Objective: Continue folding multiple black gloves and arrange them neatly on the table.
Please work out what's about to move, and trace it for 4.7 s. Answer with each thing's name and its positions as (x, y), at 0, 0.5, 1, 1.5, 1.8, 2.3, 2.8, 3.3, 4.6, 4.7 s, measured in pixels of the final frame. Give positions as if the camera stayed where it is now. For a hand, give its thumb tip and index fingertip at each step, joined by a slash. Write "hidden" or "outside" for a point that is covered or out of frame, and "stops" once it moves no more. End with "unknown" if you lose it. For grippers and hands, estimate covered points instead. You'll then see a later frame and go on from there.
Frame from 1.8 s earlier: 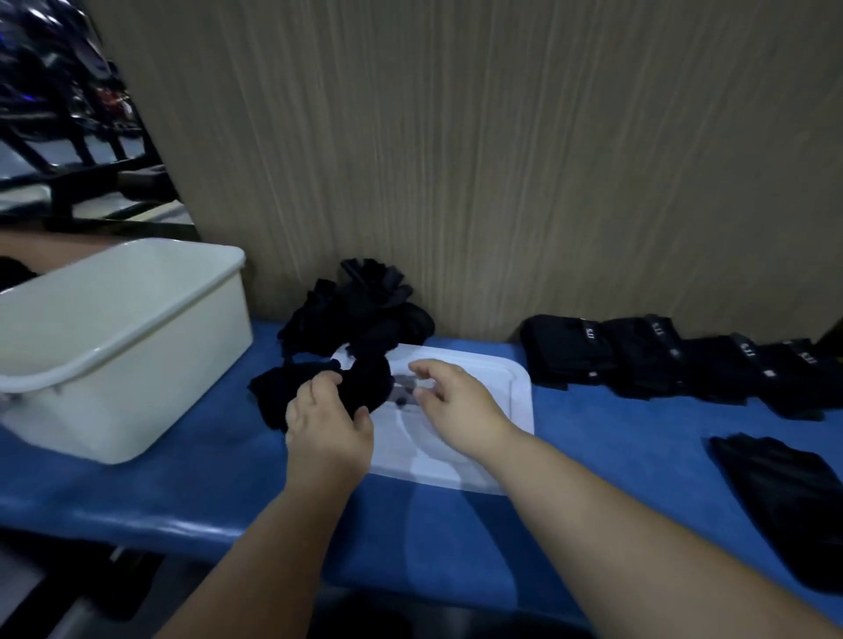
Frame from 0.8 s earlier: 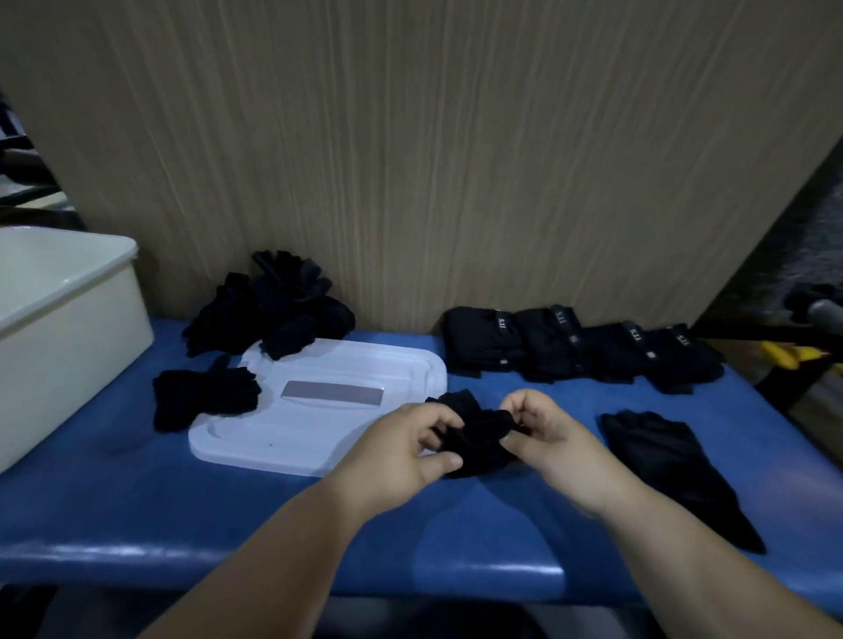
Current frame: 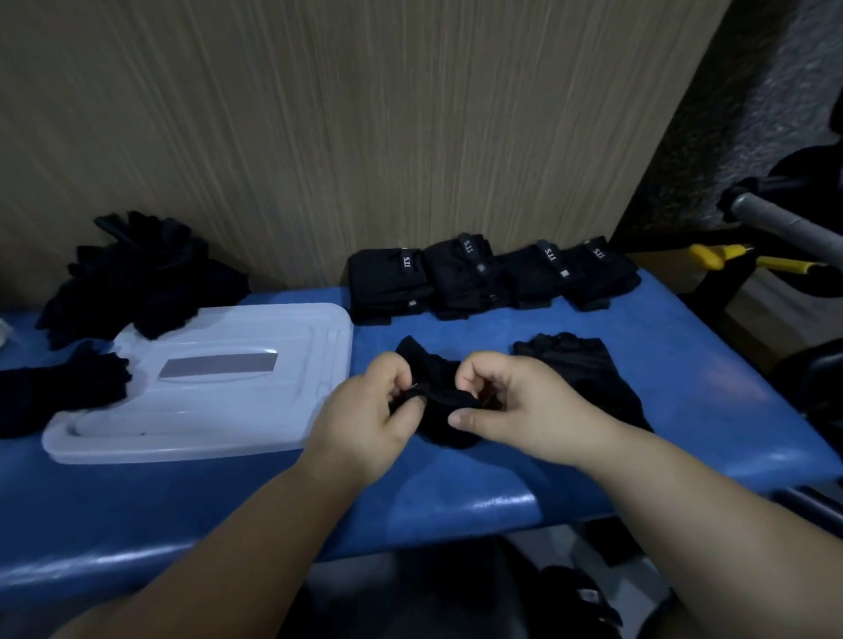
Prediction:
black fingerless glove: (439, 395) (447, 387) (426, 379) (444, 370) (440, 371) (432, 381) (403, 396) (395, 375) (452, 415) (451, 414)
left hand: (419, 397)/(406, 397) (443, 420)/(433, 381) (425, 388)/(406, 387) (443, 406)/(433, 378) (433, 391)/(414, 386) (435, 387)/(424, 410) (406, 374)/(413, 373) (374, 359)/(380, 336) (444, 412)/(438, 361) (442, 412)/(436, 360)
right hand: (448, 419)/(469, 405) (459, 368)/(496, 379) (430, 414)/(447, 369) (448, 383)/(451, 371) (447, 390)/(443, 378) (458, 395)/(451, 384) (448, 408)/(429, 393) (469, 408)/(465, 398) (458, 415)/(461, 365) (460, 409)/(461, 356)

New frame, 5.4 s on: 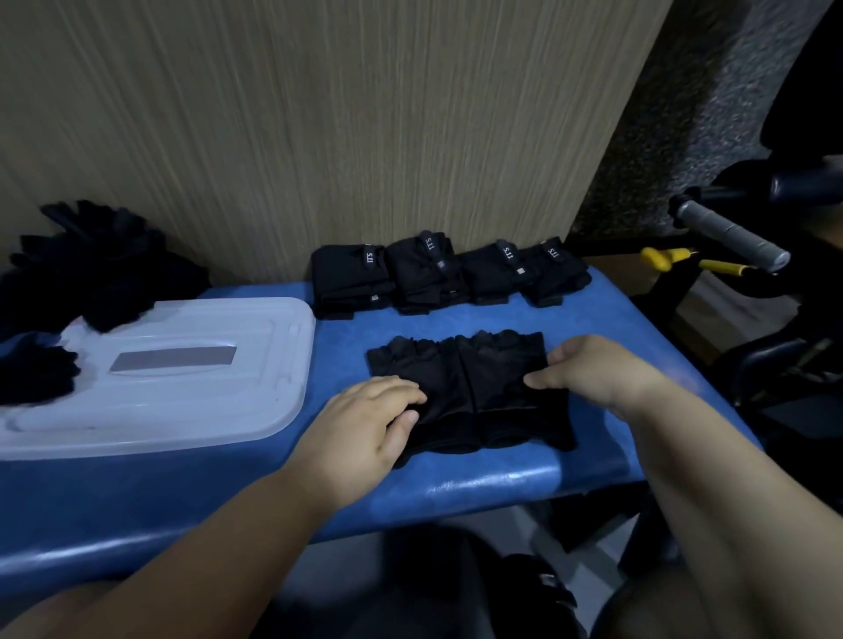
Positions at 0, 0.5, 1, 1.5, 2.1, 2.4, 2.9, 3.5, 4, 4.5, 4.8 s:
black fingerless glove: (428, 393) (426, 392) (418, 442) (418, 442) (418, 409) (413, 407) (412, 410) (423, 414) (425, 416) (409, 390) (410, 401)
black fingerless glove: (516, 389) (514, 380) (433, 377) (420, 358) (415, 390) (413, 391) (412, 395) (421, 391) (419, 391) (409, 375) (411, 387)
left hand: (414, 410)/(428, 393) (416, 406)/(426, 384) (392, 360)/(391, 354) (393, 360)/(382, 324) (391, 372)/(393, 343) (407, 395)/(416, 354) (392, 400)/(394, 353) (364, 421)/(411, 373) (387, 417)/(409, 395) (375, 371)/(380, 358) (373, 374)/(352, 326)
right hand: (521, 383)/(546, 382) (502, 331)/(510, 336) (470, 356)/(474, 354) (447, 349)/(444, 337) (430, 383)/(435, 355) (420, 397)/(409, 350) (434, 403)/(438, 357) (479, 391)/(451, 346) (476, 420)/(436, 385) (424, 376)/(448, 387) (438, 377)/(474, 402)

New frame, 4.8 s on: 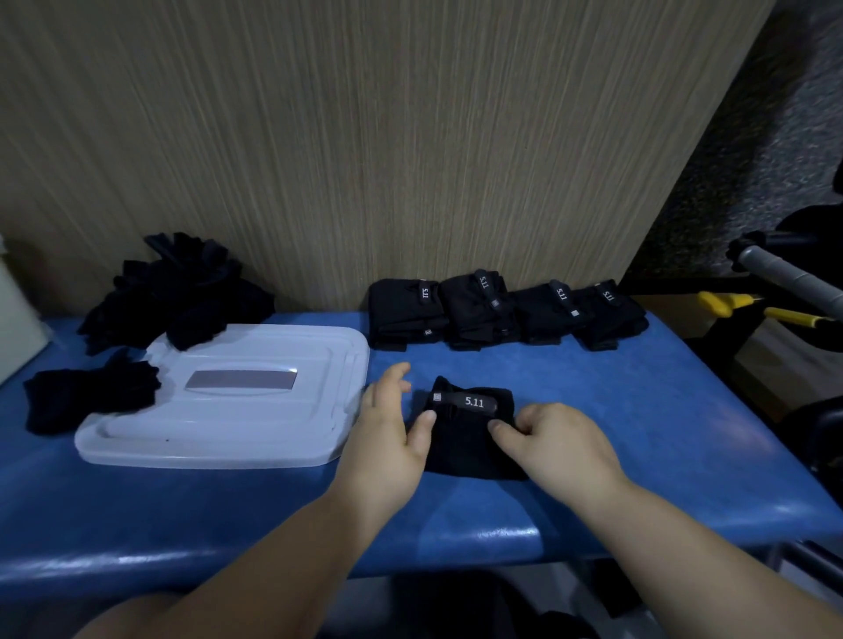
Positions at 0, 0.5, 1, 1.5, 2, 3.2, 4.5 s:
black fingerless glove: (468, 441) (471, 447) (463, 437) (537, 331) (539, 295) hidden hidden
black fingerless glove: (469, 427) (469, 437) (462, 426) (530, 331) (537, 295) (523, 314) (540, 300)
black fingerless glove: (90, 393) (90, 393) (90, 393) (90, 393) (90, 393) (90, 393) (174, 372)
left hand: (428, 409)/(410, 360) (440, 422)/(433, 372) (459, 407)/(418, 370) (527, 313)/(494, 296) (516, 282)/(499, 262) (518, 319)/(511, 287) (91, 362)/(69, 342)
right hand: (492, 417)/(529, 446) (480, 436)/(478, 402) (469, 441)/(490, 389) (544, 320)/(529, 315) (540, 277)/(558, 263) (534, 294)/(537, 278) (106, 368)/(133, 339)

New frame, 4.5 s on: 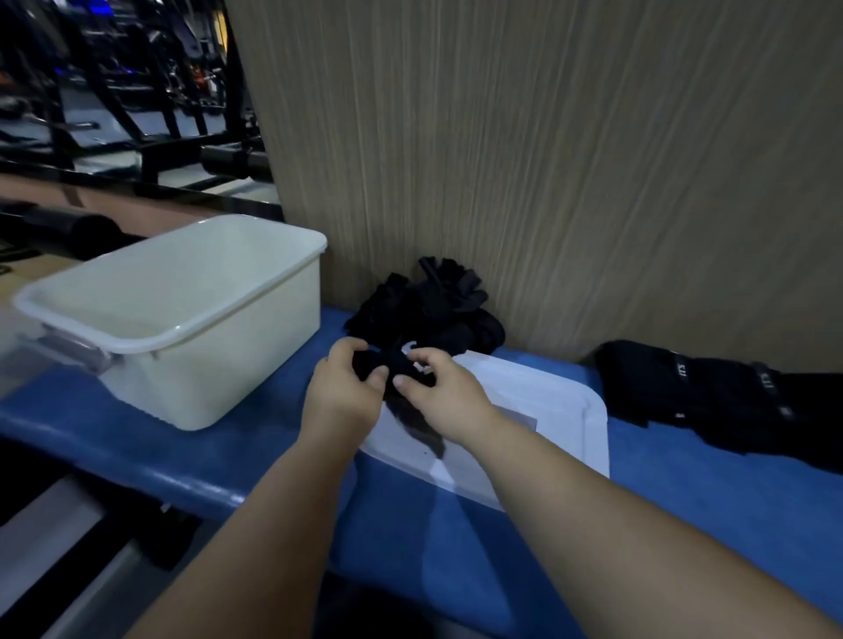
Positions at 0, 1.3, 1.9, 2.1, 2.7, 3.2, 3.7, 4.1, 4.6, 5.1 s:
black fingerless glove: (393, 375) (719, 536) (699, 522) (704, 529) (684, 530) (688, 528) (693, 522) (723, 514) (759, 535) (702, 516)
left hand: (381, 363)/(363, 340) (787, 580)/(788, 559) (819, 583)/(810, 550) (806, 581)/(818, 563) (747, 537)/(837, 543) (731, 534)/outside (741, 536)/(839, 561) (756, 539)/(798, 547) outside/(797, 607) (735, 480)/(726, 465)
right hand: (394, 373)/(407, 349) outside outside (831, 586)/(824, 542) outside/(810, 550) (822, 615)/(815, 566) (799, 621)/(829, 601) (833, 575)/outside outside outside

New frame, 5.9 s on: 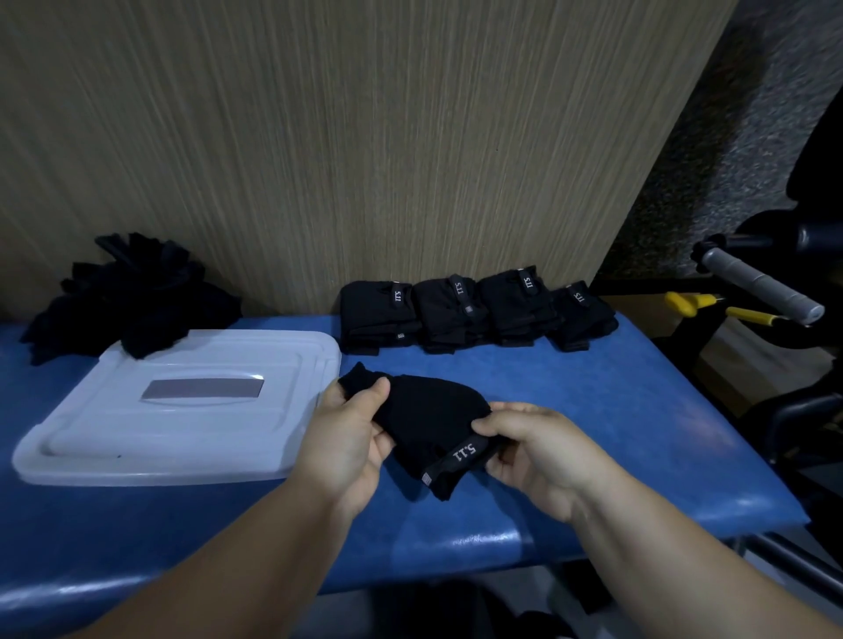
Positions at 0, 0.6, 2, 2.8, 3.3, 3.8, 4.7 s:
black fingerless glove: (428, 424) (439, 418) (470, 451) (562, 419) (589, 412) stops
left hand: (389, 382)/(388, 368) (428, 383)/(439, 397) (478, 461)/(469, 405) (572, 428)/(553, 383) (448, 397)/(435, 354) (191, 361)/(187, 339) (154, 355)/(160, 334)
right hand: (468, 426)/(461, 415) (461, 462)/(427, 416) (477, 450)/(475, 399) (601, 402)/(614, 378) (485, 382)/(480, 365) (256, 364)/(249, 359) (193, 335)/(200, 339)

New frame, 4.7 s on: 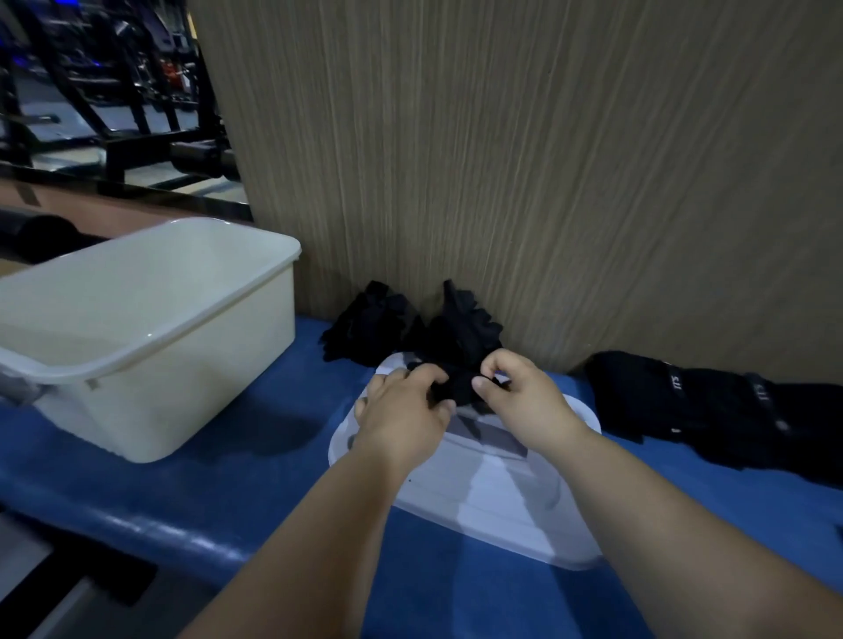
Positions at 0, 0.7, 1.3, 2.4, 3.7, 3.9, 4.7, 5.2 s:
black fingerless glove: outside outside outside outside outside outside outside (833, 597)
black fingerless glove: (458, 378) (695, 539) (839, 605) outside (798, 622) (799, 621) (817, 617) (812, 615)
left hand: (448, 390)/(449, 369) (683, 568)/(691, 563) (776, 589)/(777, 598) outside (798, 606)/(750, 534) (759, 556)/(736, 549) (785, 624)/(779, 552) (793, 626)/(785, 554)
right hand: (476, 377)/(487, 384) (745, 557)/(760, 583) outside outside (828, 623)/(813, 562) (828, 611)/(797, 541) outside outside

